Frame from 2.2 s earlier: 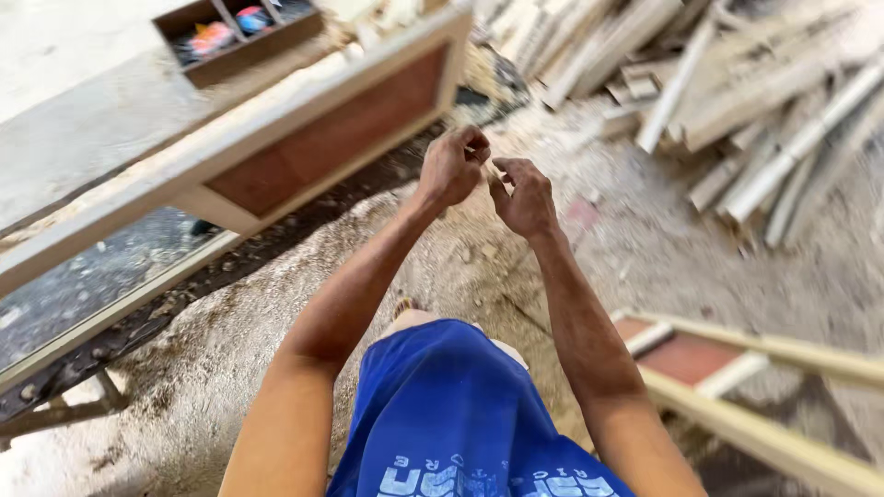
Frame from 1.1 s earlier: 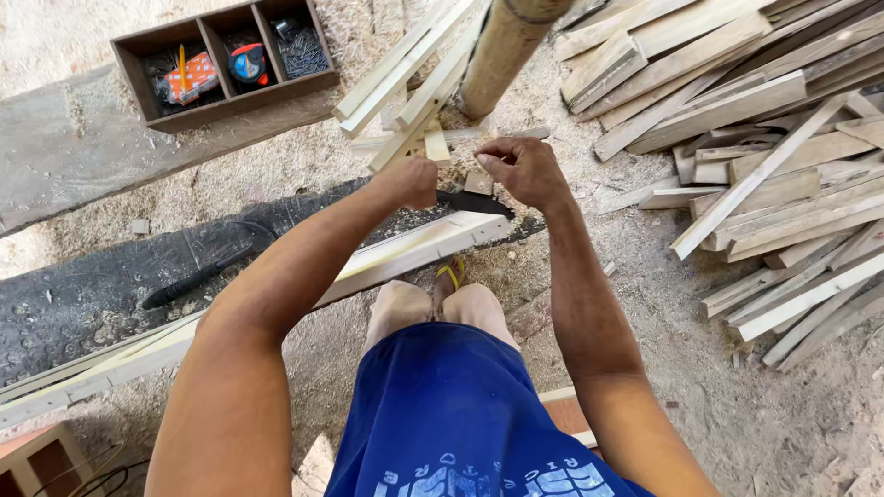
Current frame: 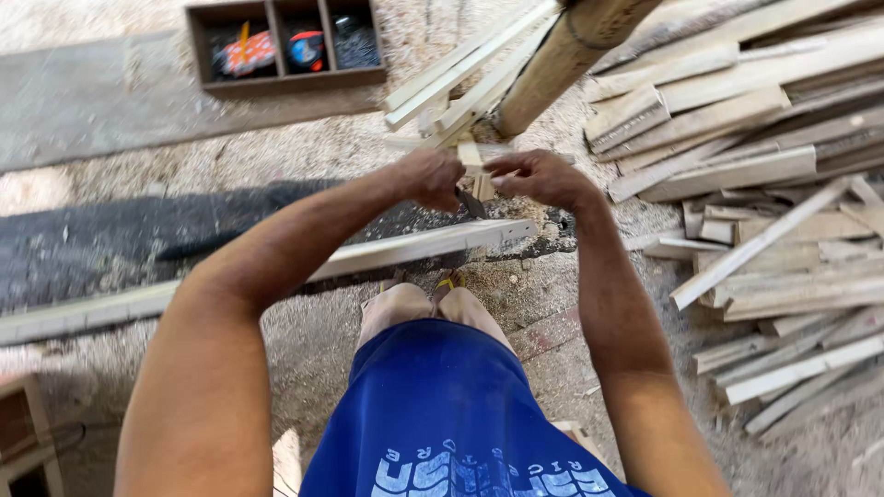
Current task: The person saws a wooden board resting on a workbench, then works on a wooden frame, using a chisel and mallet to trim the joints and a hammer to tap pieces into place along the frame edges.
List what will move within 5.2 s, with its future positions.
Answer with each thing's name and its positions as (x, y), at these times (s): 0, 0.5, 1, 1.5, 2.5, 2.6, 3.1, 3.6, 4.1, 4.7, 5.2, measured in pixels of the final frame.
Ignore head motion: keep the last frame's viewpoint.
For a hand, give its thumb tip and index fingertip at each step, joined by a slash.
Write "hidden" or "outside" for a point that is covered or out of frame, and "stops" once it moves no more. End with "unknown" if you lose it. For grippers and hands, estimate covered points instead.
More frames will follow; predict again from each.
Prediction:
wide-blade chisel with black handle: (463, 197) (300, 118) outside outside outside outside (259, 269) (445, 281) (455, 217) (422, 216) (379, 203)
black-handled hammer: (207, 246) (194, 239) (182, 233) (169, 226) (61, 196) (55, 252) (432, 328) (561, 300) (518, 225) (478, 189) (504, 185)
left hand: (448, 199)/(439, 195) (288, 112)/(259, 113) (36, 192)/(50, 168) outside outside outside (278, 308)/(287, 261) (482, 389)/(498, 348) (465, 246)/(445, 237) (442, 235)/(447, 230) (427, 225)/(417, 213)
right hand: (495, 187)/(487, 171) (348, 129)/(332, 95) (78, 221)/(79, 218) (154, 225)/(193, 220) (106, 251)/(123, 163) (90, 345)/(116, 255) (377, 368)/(412, 341) (526, 347)/(531, 304) (469, 269)/(500, 248) (455, 229)/(476, 212) (479, 222)/(494, 208)

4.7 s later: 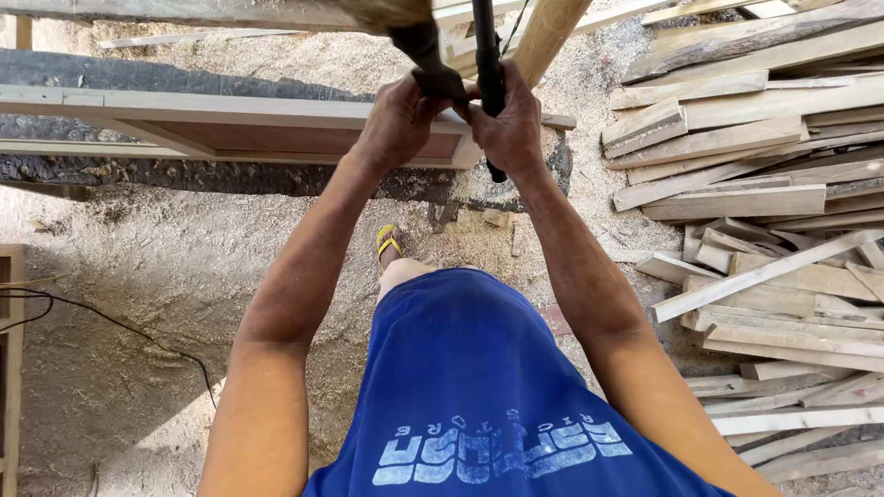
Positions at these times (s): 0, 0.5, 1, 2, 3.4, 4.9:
wide-blade chisel with black handle: (432, 69) (398, 47) (398, 46) (394, 51) (462, 77) (446, 90)
black-handled hammer: (486, 48) (511, 57) (513, 59) (510, 69) (546, 82) (565, 136)
left hand: (446, 95)/(451, 89) (435, 85)/(429, 69) (434, 85)/(425, 69) (431, 87)/(424, 78) (449, 101)/(442, 73) (442, 101)/(435, 67)
right hand: (459, 101)/(482, 86) (482, 102)/(499, 91) (480, 102)/(499, 91) (480, 105)/(496, 95) (538, 98)/(533, 95) (566, 172)/(576, 129)

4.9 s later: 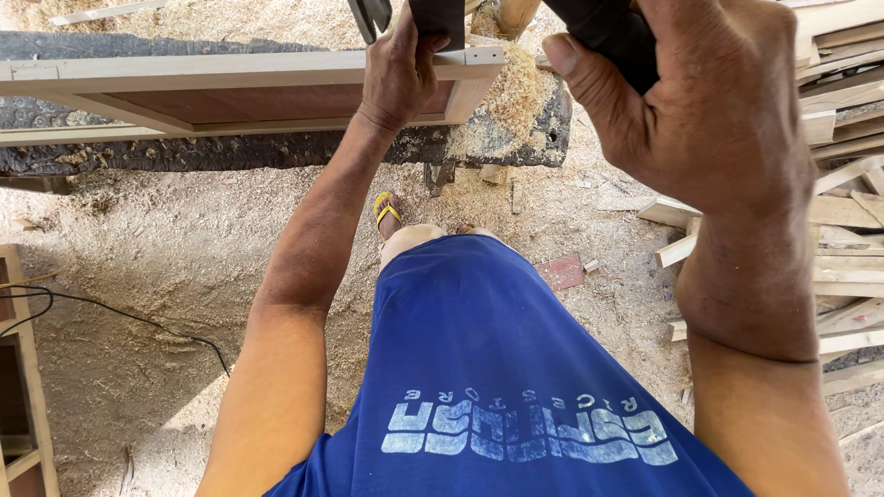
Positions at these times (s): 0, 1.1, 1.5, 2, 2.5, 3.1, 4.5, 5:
wide-blade chisel with black handle: (438, 14) (450, 21) (450, 27) (446, 31) (445, 32) (444, 31) (452, 23) (450, 21)
black-handled hammer: (594, 21) (617, 33) (753, 36) (651, 45) (605, 48) (608, 49) hidden (694, 22)
left hand: (435, 29)/outside (443, 28)/outside (445, 33)/(441, 6) (438, 36)/(435, 2) (440, 38)/(434, 9) (438, 35)/(432, 2) (439, 30)/outside (440, 29)/outside
right hand: (596, 67)/(608, 9) (579, 62)/(602, 0) (651, 64)/(688, 14) (621, 58)/(633, 29) (586, 59)/(596, 34) (587, 49)/(600, 42) (689, 39)/(696, 41) (664, 37)/(675, 19)

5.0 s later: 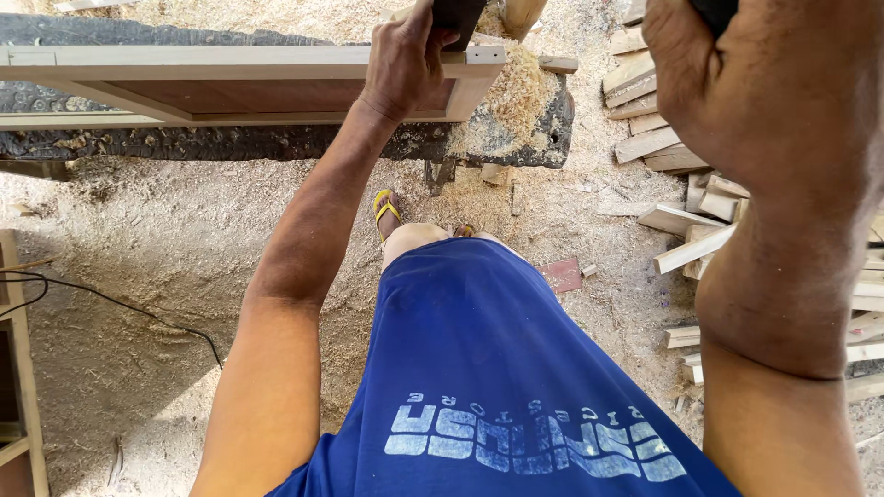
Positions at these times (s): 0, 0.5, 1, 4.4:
wide-blade chisel with black handle: (459, 14) (468, 17) (455, 20) (437, 9)
black-handled hammer: (713, 12) (672, 19) (688, 28) hidden
right hand: (681, 28)/(693, 10) (668, 39)/(680, 7) (666, 43)/outside unknown

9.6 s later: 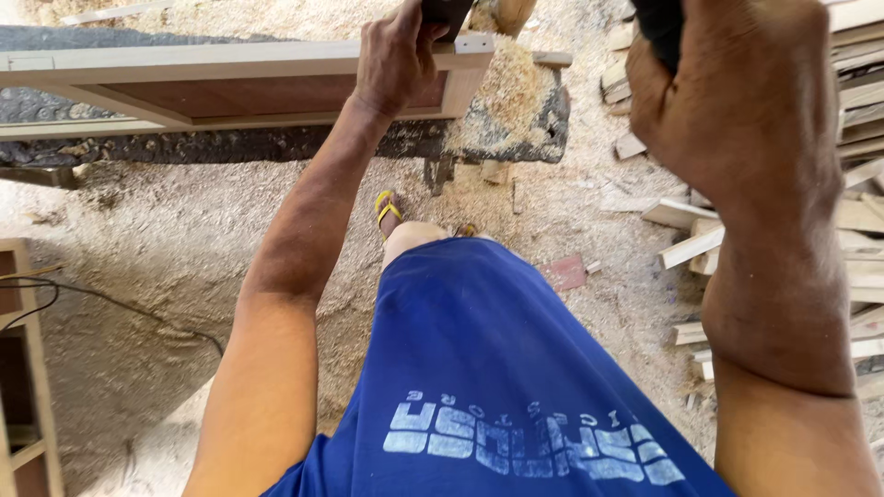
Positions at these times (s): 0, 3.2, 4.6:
wide-blade chisel with black handle: (446, 11) (423, 7) outside
black-handled hammer: (659, 23) hidden (506, 88)
left hand: (438, 16)/outside outside/(447, 19) outside
right hand: (668, 39)/outside (651, 19)/outside (535, 122)/(531, 105)

